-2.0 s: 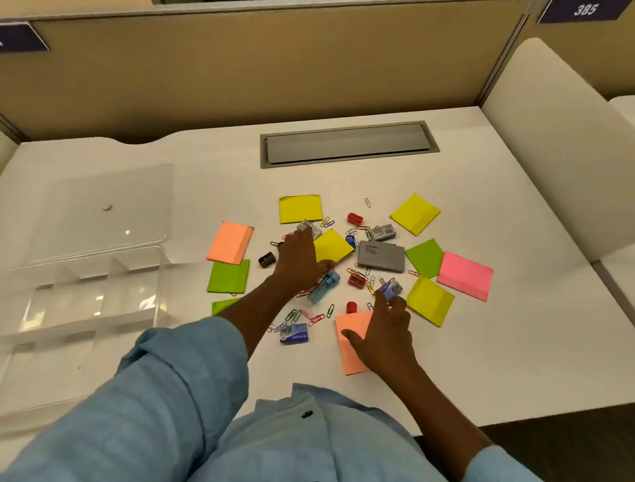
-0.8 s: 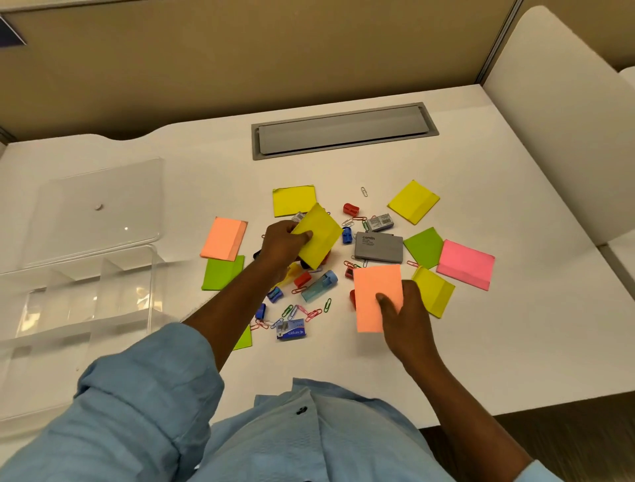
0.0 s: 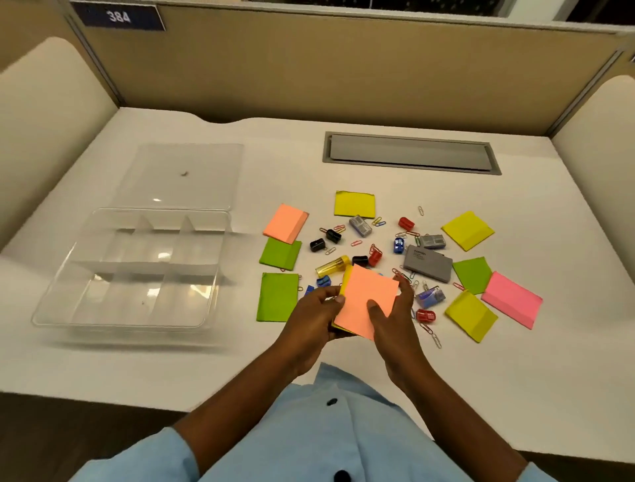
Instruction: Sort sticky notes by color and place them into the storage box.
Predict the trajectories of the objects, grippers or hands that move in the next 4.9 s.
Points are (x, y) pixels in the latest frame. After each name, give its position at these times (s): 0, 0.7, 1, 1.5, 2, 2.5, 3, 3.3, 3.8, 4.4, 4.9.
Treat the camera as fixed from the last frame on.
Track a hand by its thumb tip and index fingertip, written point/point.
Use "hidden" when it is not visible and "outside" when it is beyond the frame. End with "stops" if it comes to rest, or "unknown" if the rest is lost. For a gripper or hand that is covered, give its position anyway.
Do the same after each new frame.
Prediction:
yellow sticky note pad: (345, 281) (195, 285) (119, 248) hidden hidden hidden hidden hidden hidden hidden hidden
orange sticky note pad: (366, 301) (228, 301) (156, 273) (108, 230) (114, 229) (126, 244) (128, 247) (122, 248) stops
orange sticky note pad: (286, 224) (286, 224) (286, 224) (286, 224) (286, 224) (286, 224) (286, 224) (286, 224) (286, 224) (291, 221) (274, 208)
left hand: (342, 299)/(341, 288) (191, 303)/(190, 288) (124, 266)/(115, 259) (72, 223)/(68, 219) (81, 219)/(77, 210) (95, 242)/(87, 222) (108, 232)/(100, 220) (191, 231)/(187, 219) (280, 232)/(260, 225) (290, 237)/(266, 222) (266, 211)/(257, 210)
right hand: (369, 297)/(400, 272) (238, 288)/(237, 271) (171, 263)/(170, 248) (153, 242)/(163, 223) (115, 219)/(116, 204) (121, 231)/(123, 220) (120, 225)/(125, 212) (220, 225)/(236, 209) (281, 256)/(307, 230) (273, 265)/(291, 236) (283, 295)/(290, 265)

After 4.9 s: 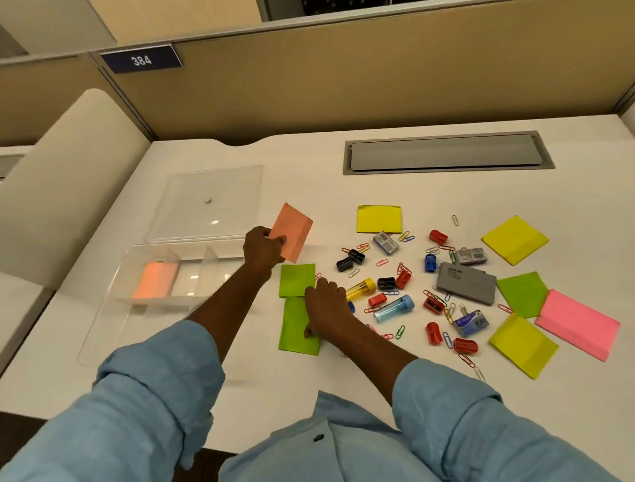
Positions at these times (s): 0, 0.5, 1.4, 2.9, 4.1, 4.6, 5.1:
orange sticky note pad: (291, 233) (279, 258) (178, 246) hidden hidden hidden hidden
large green sticky note pad: (299, 326) (312, 261) (196, 266) (157, 282) stops
left hand: (281, 238)/(273, 237) (262, 268)/(267, 263) (156, 276)/(168, 269) (101, 274)/(114, 268) (367, 229)/(354, 208) (375, 226)/(367, 199) (376, 229)/(365, 199)
right hand: (304, 325)/(310, 292) (319, 255)/(329, 246) (183, 256)/(196, 245) (155, 274)/(153, 262) (444, 248)/(471, 229) (502, 243)/(548, 220) (497, 250)/(543, 227)

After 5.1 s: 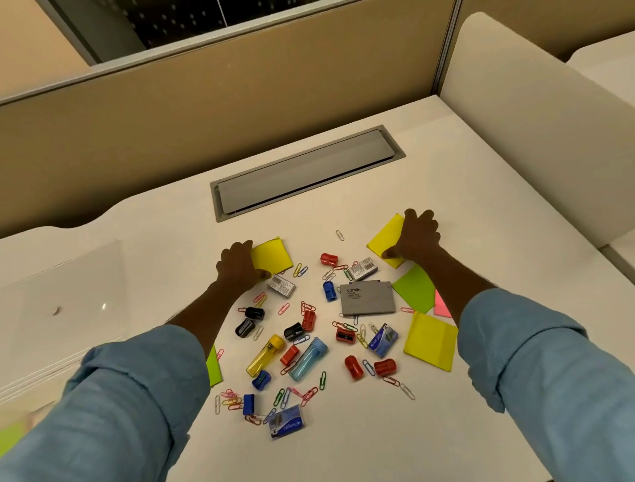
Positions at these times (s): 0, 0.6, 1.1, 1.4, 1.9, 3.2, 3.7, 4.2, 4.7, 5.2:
yellow sticky note pad: (270, 257) (235, 250) (200, 313) (157, 347) (95, 376) outside (12, 451) (6, 448) stops
yellow sticky note pad: (389, 241) (364, 220) (225, 301) (162, 344) (99, 380) outside hidden hidden hidden hidden
left hand: (268, 273)/(246, 244) (217, 247)/(215, 247) (156, 319)/(165, 316) (117, 359)/(124, 357) (39, 423)/(16, 390) outside outside (39, 424)/(30, 407) (213, 372)/(211, 355) (269, 349)/(263, 335)
right hand: (383, 254)/(412, 218) (380, 215)/(380, 204) (209, 284)/(202, 276) (138, 324)/(147, 321) (67, 387)/(74, 351) outside outside (63, 385)/(75, 369) (265, 338)/(283, 320) (433, 306)/(472, 303)

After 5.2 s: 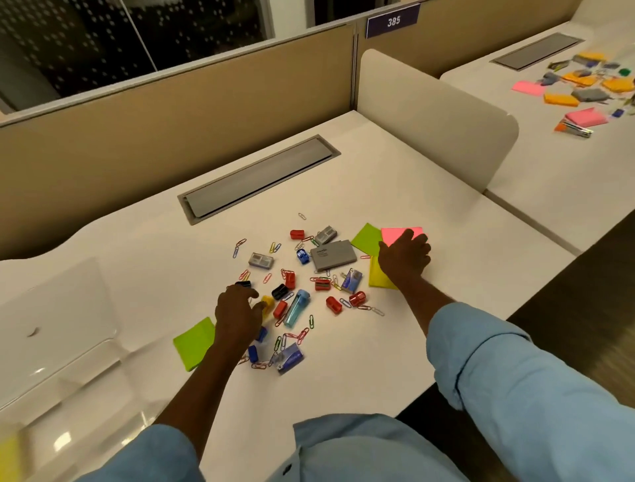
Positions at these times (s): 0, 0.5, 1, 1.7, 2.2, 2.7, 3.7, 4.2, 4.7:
green sticky note pad: (195, 343) (195, 343) (210, 333) (189, 342) (185, 297) (197, 323) (118, 399) outside outside
pink sticky note pad: (401, 237) (401, 237) (401, 241) (394, 229) (271, 268) (218, 345) (128, 426) outside outside
left hand: (263, 303)/(255, 295) (280, 289)/(272, 283) (220, 320)/(190, 319) (204, 348)/(172, 348) (179, 306)/(176, 304) (179, 328)/(172, 324) (88, 411)/(45, 420) outside outside
right hand: (383, 244)/(409, 236) (383, 247)/(422, 231) (386, 252)/(430, 243) (394, 235)/(405, 230) (283, 262)/(285, 252) (211, 304)/(215, 299) (111, 383)/(100, 364) outside outside

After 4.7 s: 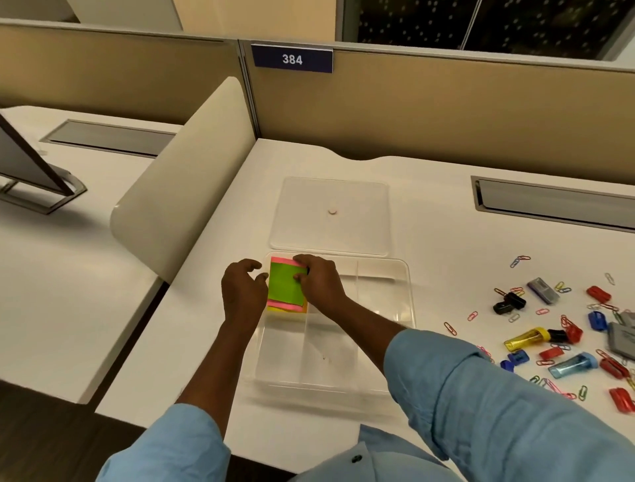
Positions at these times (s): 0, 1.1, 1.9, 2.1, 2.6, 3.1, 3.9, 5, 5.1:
pink sticky note pad: (287, 304) (289, 273) stops
left hand: (263, 276)/(260, 266) (408, 286)/(409, 277) outside outside outside outside outside outside/(623, 290) outside/(600, 285)
right hand: (298, 276)/(296, 259) (431, 279)/(435, 266) outside outside outside outside outside outside outside

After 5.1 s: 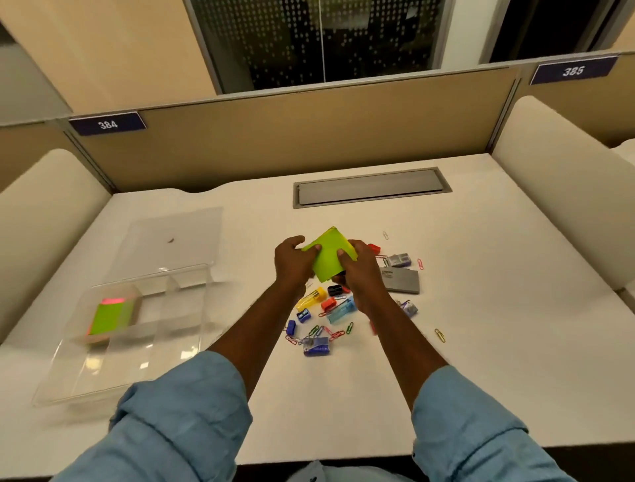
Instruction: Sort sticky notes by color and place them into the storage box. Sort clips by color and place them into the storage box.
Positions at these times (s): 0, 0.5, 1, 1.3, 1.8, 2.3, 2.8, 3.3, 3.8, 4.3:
green sticky note pad: (330, 253) (266, 257) (135, 283) (101, 305) (103, 315) (107, 319) stops
yellow translucent tube: (311, 299) (311, 299) (311, 299) (311, 299) (311, 299) (311, 299) (311, 299) (311, 299) (318, 296) (303, 284)
left hand: (320, 246)/(308, 240) (249, 258)/(244, 254) (118, 285)/(114, 273) (86, 305)/(80, 288) (81, 316)/(88, 296) (99, 300)/(102, 288) (214, 282)/(217, 266) (303, 302)/(304, 278) (316, 307)/(314, 290) (302, 293)/(301, 269)
right hand: (341, 250)/(344, 245) (279, 256)/(281, 241) (151, 278)/(153, 264) (119, 296)/(119, 285) (113, 304)/(115, 299) (117, 301)/(121, 282) (246, 277)/(258, 252) (345, 276)/(357, 254) (397, 266)/(406, 248) (331, 309)/(350, 282)

